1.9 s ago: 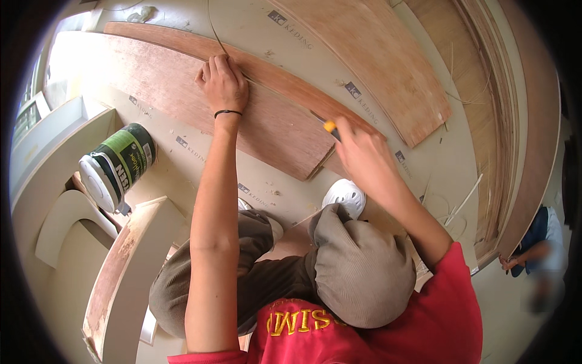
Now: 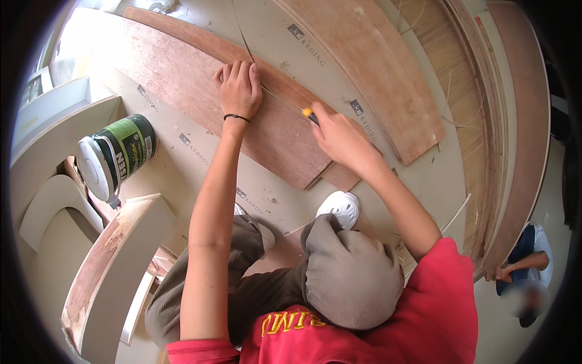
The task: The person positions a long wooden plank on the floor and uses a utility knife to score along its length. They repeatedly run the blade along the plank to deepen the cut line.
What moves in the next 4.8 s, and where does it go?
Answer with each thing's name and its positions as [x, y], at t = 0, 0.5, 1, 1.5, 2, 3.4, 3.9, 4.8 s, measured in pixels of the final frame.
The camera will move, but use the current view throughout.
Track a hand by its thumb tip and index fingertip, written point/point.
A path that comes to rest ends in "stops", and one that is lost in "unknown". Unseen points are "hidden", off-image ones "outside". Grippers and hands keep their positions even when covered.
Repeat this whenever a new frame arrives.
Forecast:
yellow and black utility knife: [308, 114] [282, 90] [320, 122] [324, 120] [311, 116] [318, 120] [312, 118] [336, 138]
left hand: [253, 65]/[252, 68] [255, 57]/[254, 62] [253, 55]/[253, 58] [252, 77]/[257, 64] [268, 82]/[262, 62] stops
right hand: [316, 126]/[321, 117] [287, 98]/[294, 93] [325, 129]/[332, 126] [328, 130]/[334, 125] [316, 125]/[323, 121] [323, 132]/[327, 122] [318, 128]/[320, 118] [340, 145]/[345, 142]

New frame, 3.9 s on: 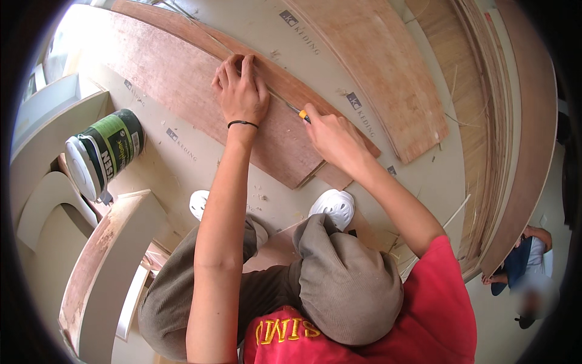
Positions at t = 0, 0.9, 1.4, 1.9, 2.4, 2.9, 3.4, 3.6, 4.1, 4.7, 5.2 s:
yellow and black utility knife: [304, 115] [330, 136] [358, 162] [326, 121] [304, 114] [319, 127] [350, 156] [359, 166] [309, 114] [300, 114] [313, 124]
right hand: [310, 126]/[313, 115] [334, 144]/[340, 140] [361, 168]/[368, 164] [326, 130]/[332, 121] [310, 123]/[316, 118] [323, 136]/[332, 133] [354, 162]/[360, 159] [364, 174]/[370, 169] [312, 126]/[320, 121] [306, 124]/[312, 118] [325, 138]/[326, 132]

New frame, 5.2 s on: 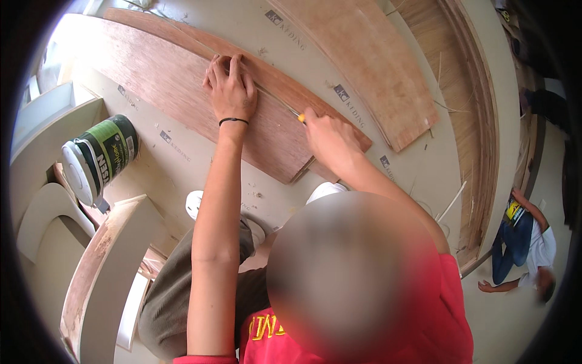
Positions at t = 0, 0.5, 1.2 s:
yellow and black utility knife: [302, 118] [350, 124] [300, 126]
left hand: [241, 73]/[240, 55] [295, 112]/[299, 95] [282, 51]/[267, 55]
right hand: [315, 131]/[315, 125] [334, 131]/[344, 124] [302, 134]/[310, 125]

